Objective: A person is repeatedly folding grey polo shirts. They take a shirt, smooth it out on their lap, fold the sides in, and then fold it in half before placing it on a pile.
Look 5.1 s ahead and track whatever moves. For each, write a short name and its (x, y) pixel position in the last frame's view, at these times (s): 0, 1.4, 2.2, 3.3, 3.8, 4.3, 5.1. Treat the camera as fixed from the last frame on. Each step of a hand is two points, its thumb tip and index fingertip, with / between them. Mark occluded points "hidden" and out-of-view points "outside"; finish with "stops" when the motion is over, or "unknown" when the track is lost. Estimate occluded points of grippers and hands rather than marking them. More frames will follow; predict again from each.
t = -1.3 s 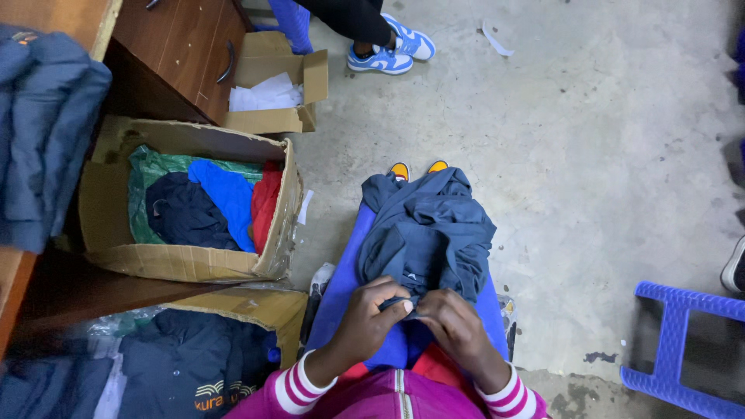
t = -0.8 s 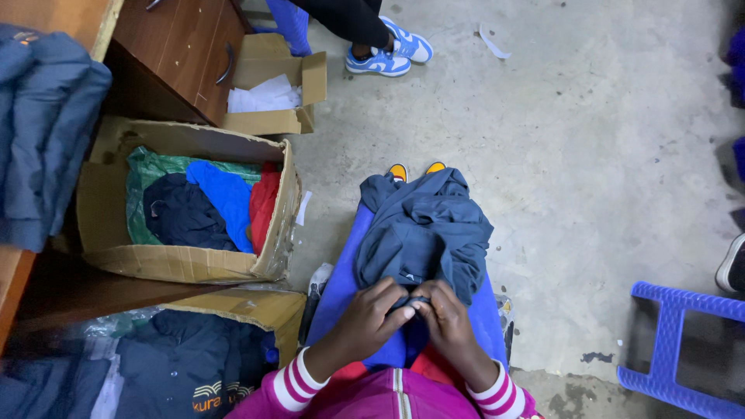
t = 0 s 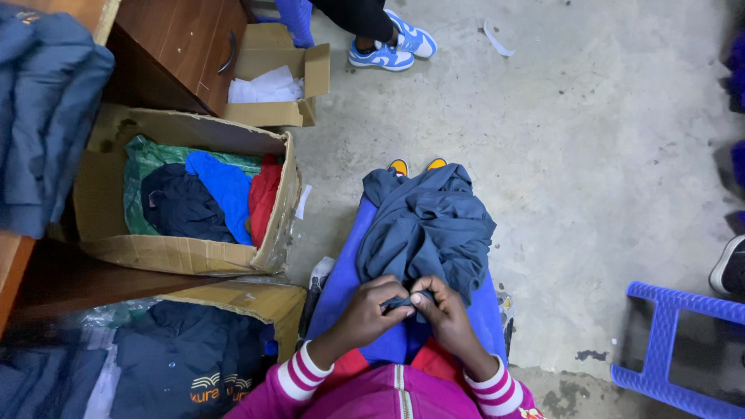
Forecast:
grey polo shirt: (427, 235) (426, 251) (428, 264) (418, 251) (415, 235) (406, 236) (415, 109)
left hand: (414, 314)/(409, 313) (372, 282)/(371, 269) (367, 316)/(370, 310) (362, 233)/(365, 238) (338, 203)/(337, 218) (359, 259)/(355, 246) (170, 114)/(171, 127)
right hand: (416, 301)/(415, 303) (451, 308)/(451, 299) (453, 357)/(484, 362) (496, 280)/(487, 278) (489, 189)/(485, 188) (459, 265)/(463, 252) (697, 160)/(697, 171)

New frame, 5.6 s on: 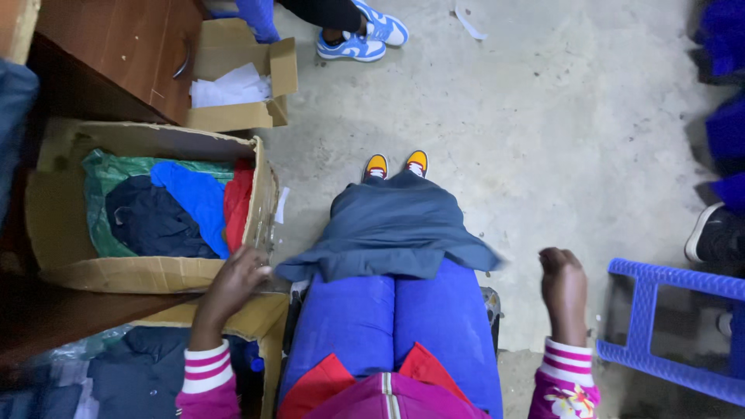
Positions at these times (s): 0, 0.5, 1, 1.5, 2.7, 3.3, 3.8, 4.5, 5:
grey polo shirt: (393, 230) (396, 220) (394, 219) (406, 227) (396, 231) (388, 256) (390, 261) (396, 239) (362, 112)
left hand: (272, 273)/(269, 268) (350, 245)/(346, 259) (316, 237)/(323, 235) (297, 284)/(297, 291) (309, 257)/(315, 253) (313, 320)/(315, 315) (301, 326)/(303, 329) (278, 284)/(286, 280) (227, 116)/(207, 114)
right hand: (541, 262)/(537, 258) (466, 252)/(466, 251) (469, 249)/(469, 246) (513, 286)/(513, 289) (504, 290)/(504, 293) (487, 326)/(491, 329) (501, 324)/(501, 316) (519, 271)/(507, 268) (559, 28)/(549, 38)

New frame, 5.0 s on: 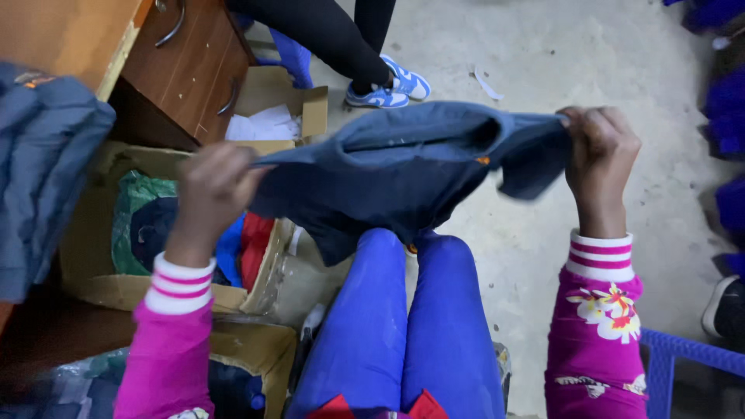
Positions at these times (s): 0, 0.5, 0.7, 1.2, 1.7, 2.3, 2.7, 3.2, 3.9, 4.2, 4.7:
grey polo shirt: (390, 175) (355, 242) (408, 263) (416, 308) (410, 319) (400, 328) (405, 318) (395, 320) (385, 331) (394, 327) (370, 331)
left hand: (272, 171)/(256, 170) outside (495, 392)/(472, 392) (426, 386)/(433, 389) (375, 406)/(380, 407) outside (322, 380)/(319, 360) (245, 336)/(252, 333) (212, 337)/(215, 323) (222, 328)/(227, 314) (207, 374)/(188, 349)
right hand: (570, 121)/(561, 128) (433, 121)/(425, 118) (470, 151)/(459, 145) (508, 282)/(502, 274) outside/(375, 376) outside/(366, 397) (451, 418)/(437, 403) outside outside outside outside

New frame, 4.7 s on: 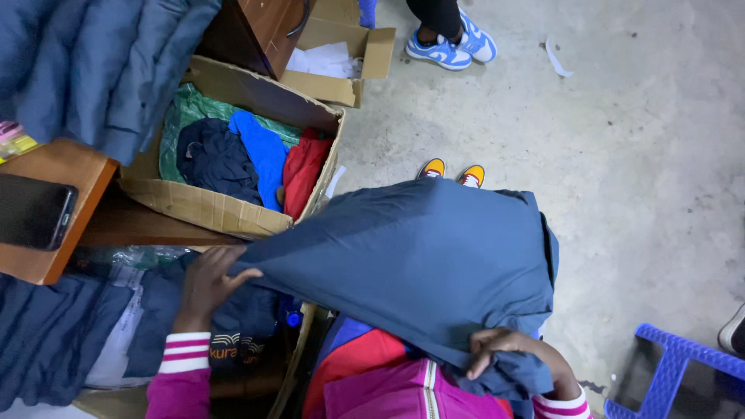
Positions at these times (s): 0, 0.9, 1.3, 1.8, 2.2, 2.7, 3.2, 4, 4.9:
grey polo shirt: (431, 268) (427, 268) (430, 234) (453, 235) (463, 232) (483, 149) (451, 249) (445, 266) (472, 243)
left hand: (261, 283)/(246, 257) (220, 232)/(202, 240) (273, 183)/(277, 180) (291, 228)/(305, 217) (308, 193)/(331, 188) (321, 65)/(314, 70) (294, 217)/(283, 229) (303, 254)/(291, 250) (504, 293)/(521, 312)
right hand: (486, 377)/(470, 384) (494, 372)/(477, 376) (546, 234)/(523, 227) (541, 334)/(531, 319) (548, 315)/(541, 316) (678, 158)/(695, 180) (595, 304)/(596, 324) (562, 342)/(556, 342) (569, 283)/(521, 269)

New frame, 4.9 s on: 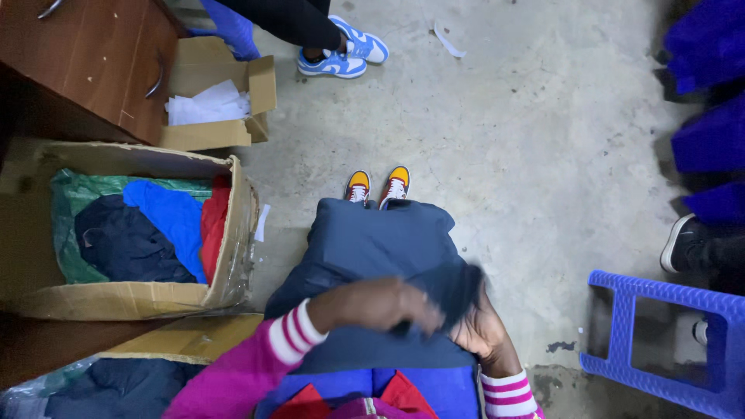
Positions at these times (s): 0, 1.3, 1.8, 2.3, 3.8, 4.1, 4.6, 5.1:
grey polo shirt: (378, 274) (372, 291) (365, 282) (367, 301) (373, 302) (369, 304) (372, 306) (355, 310)
left hand: (414, 323)/(434, 338) (353, 192)/(354, 203) (303, 221)/(303, 215) (277, 312)/(286, 302) (380, 292)/(394, 266) (379, 283)/(387, 262) (348, 275)/(347, 255) (270, 408)/(294, 412)
right hand: (483, 285)/(438, 281) (399, 203)/(415, 218) (436, 159)/(438, 165) (496, 311)/(494, 313) (444, 280)/(457, 284) (459, 268)/(467, 268) (405, 286)/(416, 255) (382, 285)/(390, 247)

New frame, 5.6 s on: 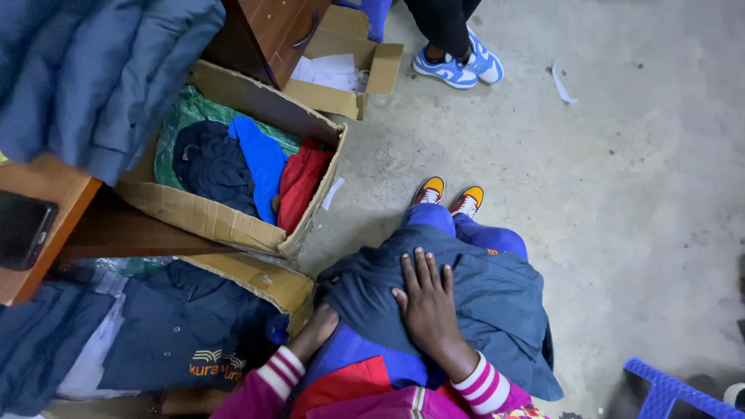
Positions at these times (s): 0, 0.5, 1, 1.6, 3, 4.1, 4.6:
grey polo shirt: (433, 303) (427, 291) (397, 277) (440, 297) (479, 305) (503, 314) (513, 277)
left hand: (354, 309)/(362, 294) (361, 266)/(355, 245) (296, 236)/(283, 215) (425, 302)/(428, 265) (419, 257)/(408, 217) (535, 399)/(566, 364) (517, 296)/(520, 259)
right hand: (394, 297)/(405, 264) (397, 293)/(410, 261) (397, 294)/(410, 263) (447, 271)/(442, 251) (428, 322)/(425, 281) (558, 376)/(556, 371) (560, 322)/(562, 299)

